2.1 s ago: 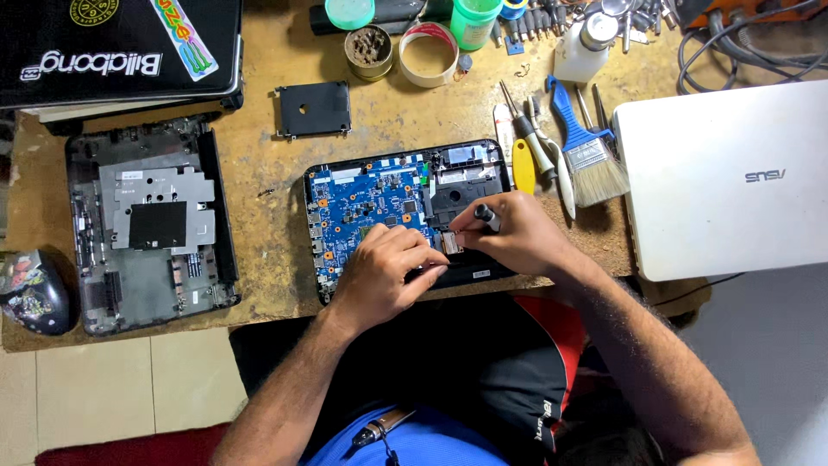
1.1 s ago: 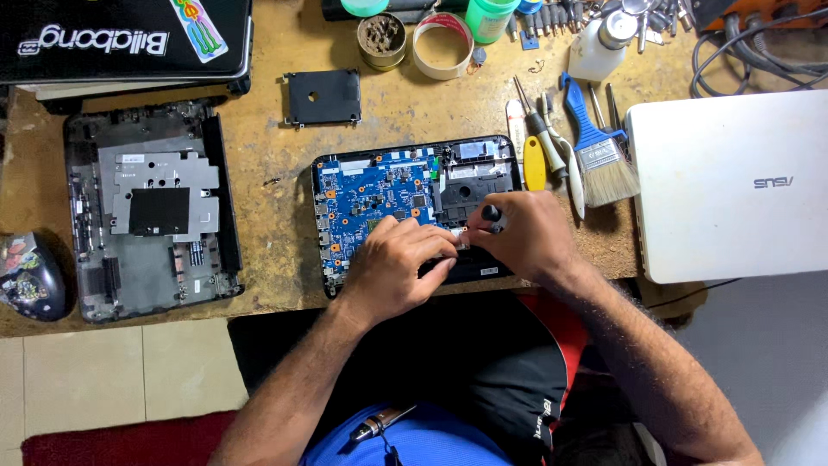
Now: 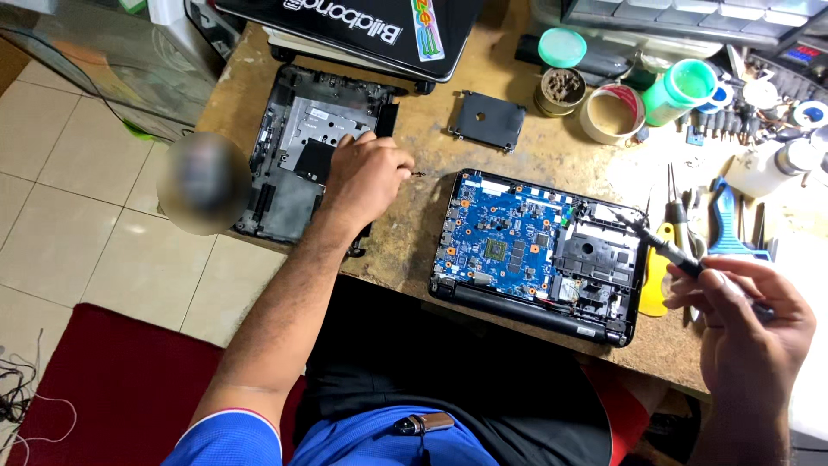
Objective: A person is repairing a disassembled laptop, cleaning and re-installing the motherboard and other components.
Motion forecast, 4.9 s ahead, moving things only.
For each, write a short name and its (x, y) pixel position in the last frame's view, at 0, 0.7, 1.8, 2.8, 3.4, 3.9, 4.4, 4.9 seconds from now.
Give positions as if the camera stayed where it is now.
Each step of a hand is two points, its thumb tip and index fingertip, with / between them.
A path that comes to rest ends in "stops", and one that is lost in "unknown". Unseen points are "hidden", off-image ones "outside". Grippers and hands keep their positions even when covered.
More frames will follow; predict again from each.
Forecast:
black and silver precision screwdriver: (686, 263) (669, 268) (669, 271) (716, 295) (716, 309) (709, 311) (660, 303) (630, 300)
left hand: (409, 180)/(411, 168) (426, 177)/(422, 173) (428, 162)/(429, 157) (591, 273)/(591, 266) (586, 267)/(601, 262) (571, 298)/(566, 297) (558, 295)/(564, 292) (563, 297)/(557, 297)
right hand: (705, 274)/(707, 263) (690, 280)/(687, 265) (687, 281)/(682, 268) (723, 303)/(777, 305) (712, 316)/(770, 318) (694, 315)/(741, 309) (636, 305)/(664, 288) (616, 300)/(621, 290)

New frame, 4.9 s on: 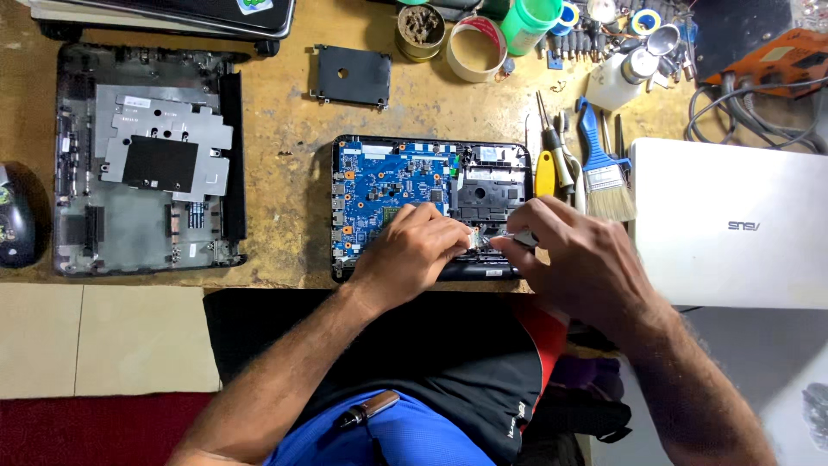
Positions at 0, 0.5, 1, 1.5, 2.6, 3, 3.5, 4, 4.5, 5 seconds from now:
black and silver precision screwdriver: (520, 238) (512, 235) (520, 237) (553, 222) (501, 241) stops
left hand: (465, 248)/(460, 250) (460, 249)/(462, 253) (468, 253)/(468, 251) (476, 247)/(475, 243) (478, 246)/(476, 245) (477, 253)/(472, 249) (475, 244)/(478, 226) (478, 235)/(485, 217) (475, 247)/(471, 241) (472, 242)/(469, 238)
right hand: (508, 242)/(510, 231) (498, 247)/(498, 214) (509, 241)/(499, 213) (527, 237)/(550, 198) (495, 250)/(494, 241) (493, 255)/(494, 242) (493, 250)/(488, 238) (486, 245)/(482, 233) (492, 250)/(490, 243) (491, 245)/(489, 234)

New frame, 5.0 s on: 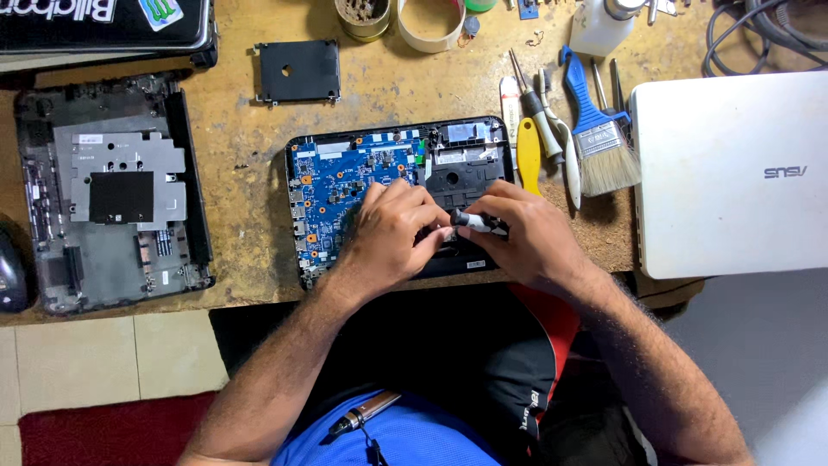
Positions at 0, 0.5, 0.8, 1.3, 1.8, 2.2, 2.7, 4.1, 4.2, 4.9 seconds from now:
black and silver precision screwdriver: (476, 223) (474, 220) (465, 217) (465, 208) (463, 209) (461, 209) (462, 211) (477, 223) (479, 222) (488, 197)
left hand: (448, 232)/(445, 227) (444, 231)/(452, 202) (446, 234)/(454, 197) (438, 222)/(450, 191) (443, 220)/(450, 188) (445, 221)/(448, 189) (444, 223)/(451, 193) (361, 239)/(358, 234) (358, 238)/(356, 233) (225, 175)/(223, 166)
right hand: (471, 232)/(469, 219) (467, 234)/(469, 226) (465, 232)/(471, 226) (465, 225)/(472, 220) (464, 226)/(467, 216) (460, 227)/(465, 215) (463, 227)/(467, 216) (464, 239)/(466, 224) (466, 235)/(464, 223) (466, 210)/(474, 189)

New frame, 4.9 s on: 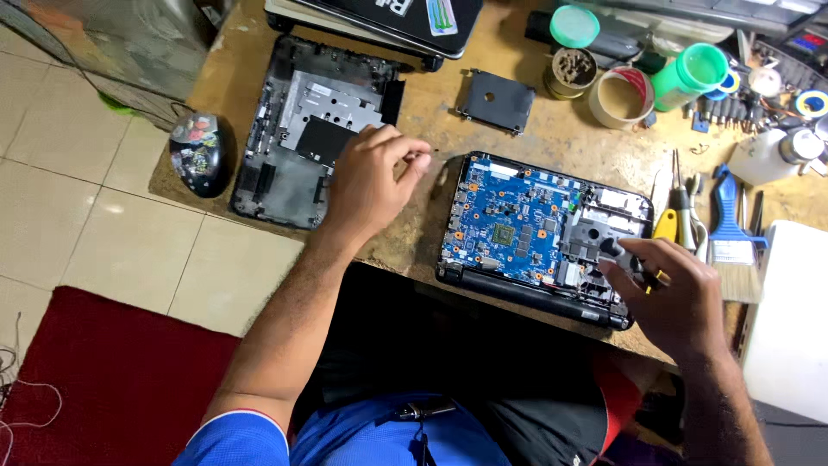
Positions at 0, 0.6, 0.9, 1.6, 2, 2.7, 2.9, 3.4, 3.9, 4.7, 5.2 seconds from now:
black and silver precision screwdriver: (630, 263) (618, 241) (619, 239) (587, 208) (567, 207) (560, 203) stops
silver metal shield plate with black patch: (330, 124) (336, 122) (332, 131) (521, 225) (519, 228) (516, 222) stops
left hand: (428, 159)/(425, 151) (372, 145)/(341, 102) (341, 113)/(315, 63) (501, 197)/(494, 148) (494, 196)/(498, 166) (495, 191)/(499, 175) (494, 191)/(499, 177) (494, 203)/(498, 182) (496, 217)/(495, 177) (494, 221)/(497, 185) (493, 220)/(497, 188)
right hand: (604, 265)/(618, 251) (599, 251)/(616, 230) (598, 250)/(614, 229) (554, 221)/(561, 185) (547, 216)/(552, 185) (541, 212)/(550, 184) stops

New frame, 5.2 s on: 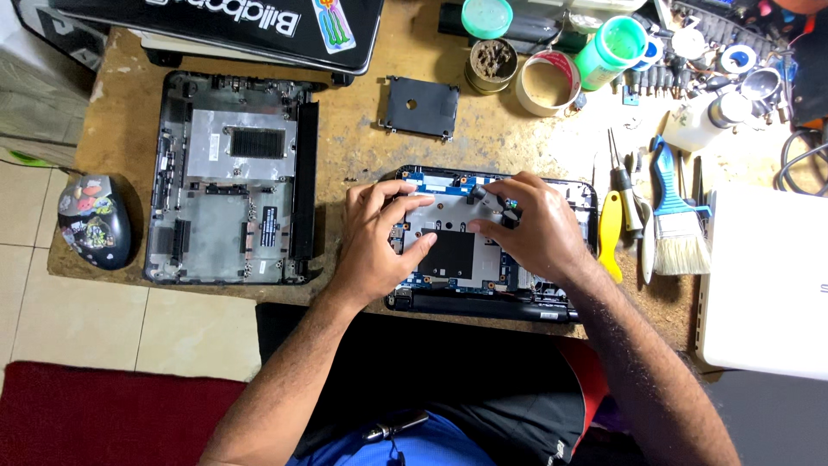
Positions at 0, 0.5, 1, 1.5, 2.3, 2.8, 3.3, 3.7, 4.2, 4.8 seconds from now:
black and silver precision screwdriver: (494, 203) (496, 205) (538, 185) (541, 196) (518, 212) (512, 217) (514, 219) (523, 203) (514, 205) (442, 176)
left hand: (432, 236)/(431, 203) (433, 238)/(430, 205) (347, 166)/(354, 162) (354, 186)/(348, 179) (438, 237)/(437, 228) (434, 236)/(434, 228) (432, 232)/(435, 226) (444, 257)/(426, 203) (432, 231)/(429, 224) (432, 264)/(435, 250)
right hand: (479, 222)/(485, 188) (480, 223)/(487, 187) (505, 200)/(523, 160) (528, 213)/(537, 182) (511, 215)/(567, 183) (504, 217)/(555, 193) (507, 225)/(551, 200) (538, 199)/(576, 171) (520, 201)/(566, 167) (422, 183)/(443, 144)

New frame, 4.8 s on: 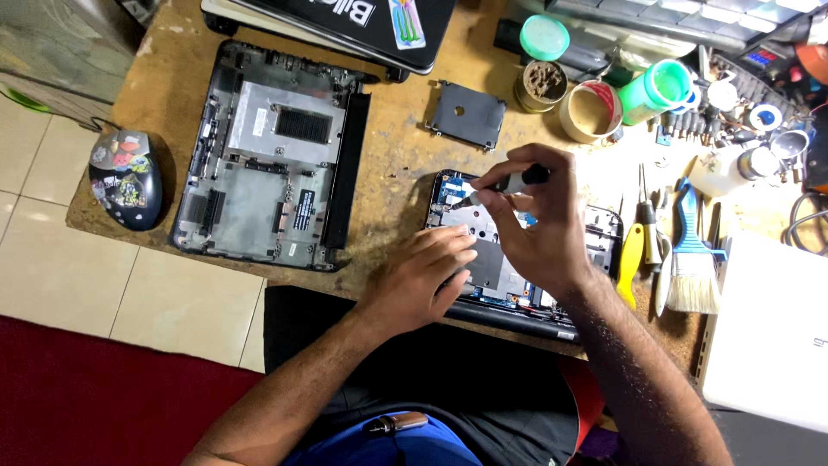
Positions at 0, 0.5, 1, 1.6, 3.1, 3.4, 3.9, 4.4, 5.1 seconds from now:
black and silver precision screwdriver: (502, 186) (478, 185) hidden hidden (587, 238) (573, 243) (572, 243) (566, 232) (515, 228)
left hand: (470, 270)/(474, 257) (472, 274)/(472, 256) (468, 273)/(475, 260) (471, 273)/(476, 260) (465, 232)/(462, 235) (481, 244)/(481, 237) (478, 245)/(477, 241) (456, 232)/(479, 201) (455, 239)/(489, 212)
right hand: (480, 190)/(510, 156) (458, 196)/(459, 166) (446, 188)/(468, 189) (456, 196)/(444, 160) (582, 240)/(652, 222) (576, 243)/(627, 224) (574, 243)/(619, 228) (564, 232)/(592, 210) (506, 228)/(505, 211)

